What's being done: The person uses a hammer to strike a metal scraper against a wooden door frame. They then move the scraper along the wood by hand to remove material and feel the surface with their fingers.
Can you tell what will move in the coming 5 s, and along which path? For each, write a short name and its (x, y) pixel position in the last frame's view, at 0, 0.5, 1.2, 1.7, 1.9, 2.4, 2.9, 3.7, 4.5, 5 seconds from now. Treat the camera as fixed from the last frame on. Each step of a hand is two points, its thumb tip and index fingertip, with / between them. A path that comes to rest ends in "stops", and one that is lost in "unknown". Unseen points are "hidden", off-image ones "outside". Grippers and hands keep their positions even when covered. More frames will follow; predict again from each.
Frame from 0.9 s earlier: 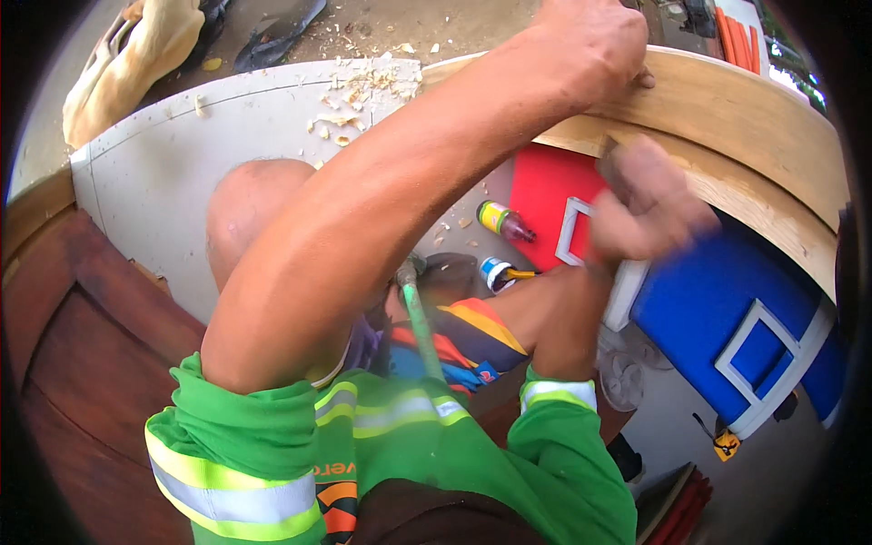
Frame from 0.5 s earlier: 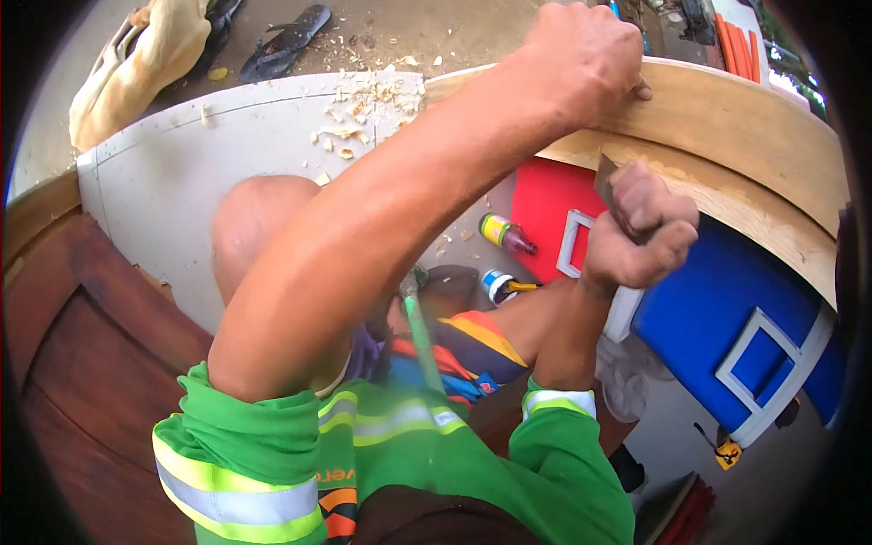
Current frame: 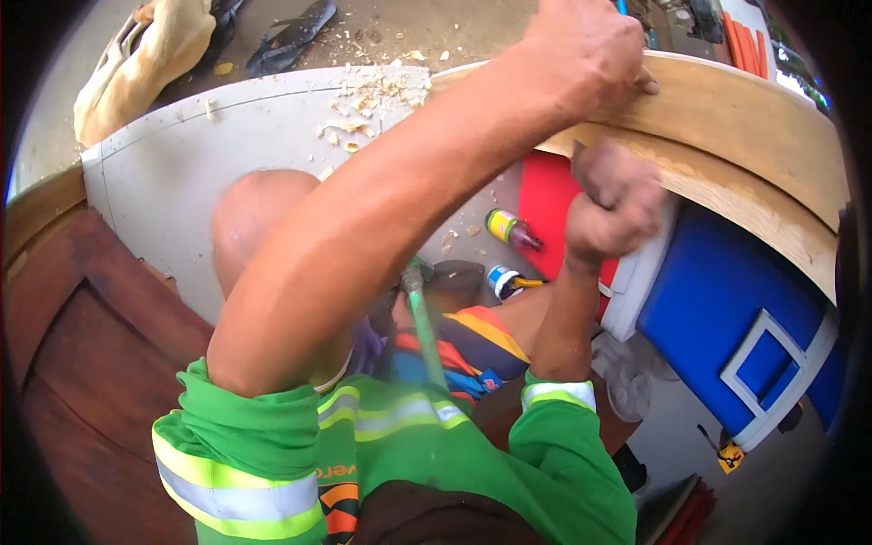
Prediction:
flat metal scraper blade: (582, 163) (595, 166) (633, 184) (603, 162) (575, 165) (621, 167) (636, 184) (634, 179) (618, 170) (538, 170)
left hand: (638, 80)/(601, 59) (645, 82)/(608, 59) (635, 76)/(601, 55) (638, 75)/(608, 56) (637, 84)/(606, 66) (643, 85)/(611, 64) (640, 77)/(607, 57) (642, 86)/(611, 68) (641, 83)/(612, 66) (647, 93)/(619, 70)
right hand: (681, 210)/(627, 197) (689, 222)/(642, 213) (707, 240)/(660, 220) (681, 210)/(627, 196) (644, 195)/(607, 198) (701, 223)/(652, 213) (726, 244)/(678, 239) (698, 221)/(641, 204) (672, 209)/(626, 211) (531, 163)/(519, 163)

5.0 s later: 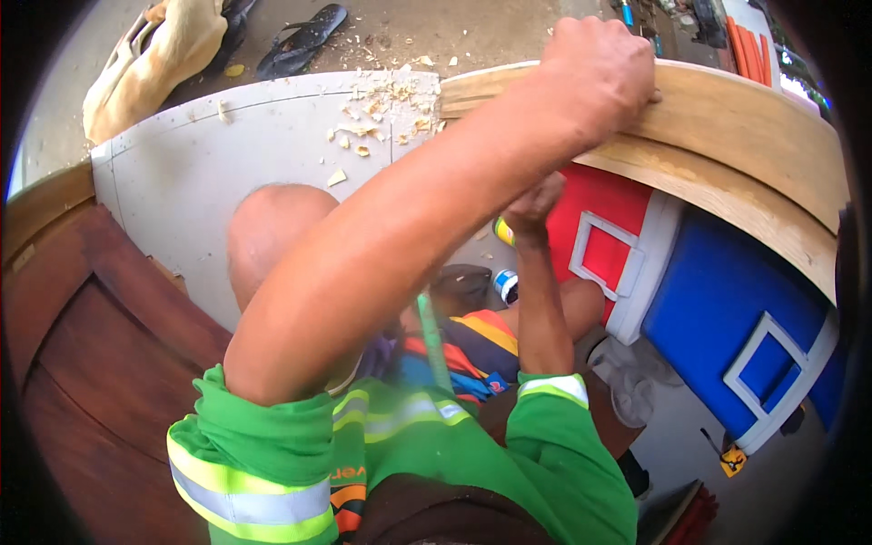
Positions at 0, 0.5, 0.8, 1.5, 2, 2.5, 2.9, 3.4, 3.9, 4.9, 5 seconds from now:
flat metal scraper blade: (548, 177) (496, 180) (474, 188) (433, 203) (444, 179) (565, 178) (624, 164) (637, 160) (648, 158) hidden hidden
left hand: (654, 102)/(626, 80) (639, 90)/(593, 63) (588, 104)/(563, 51) (408, 230)/(390, 222) (436, 173)/(442, 168) (568, 170)/(561, 168) (608, 154)/(594, 154) (626, 154)/(611, 160) (623, 167)/(607, 176) (663, 233)/(716, 183) (665, 233)/(712, 160)
right hand: (542, 170)/(530, 170) (472, 189)/(469, 196) (438, 237)/(447, 223) (437, 213)/(440, 197) (441, 227)/(455, 199) (557, 185)/(551, 156) (592, 173)/(578, 157) (609, 175)/(603, 171) (640, 183)/(610, 180) (447, 274)/(449, 278) (423, 272)/(436, 275)

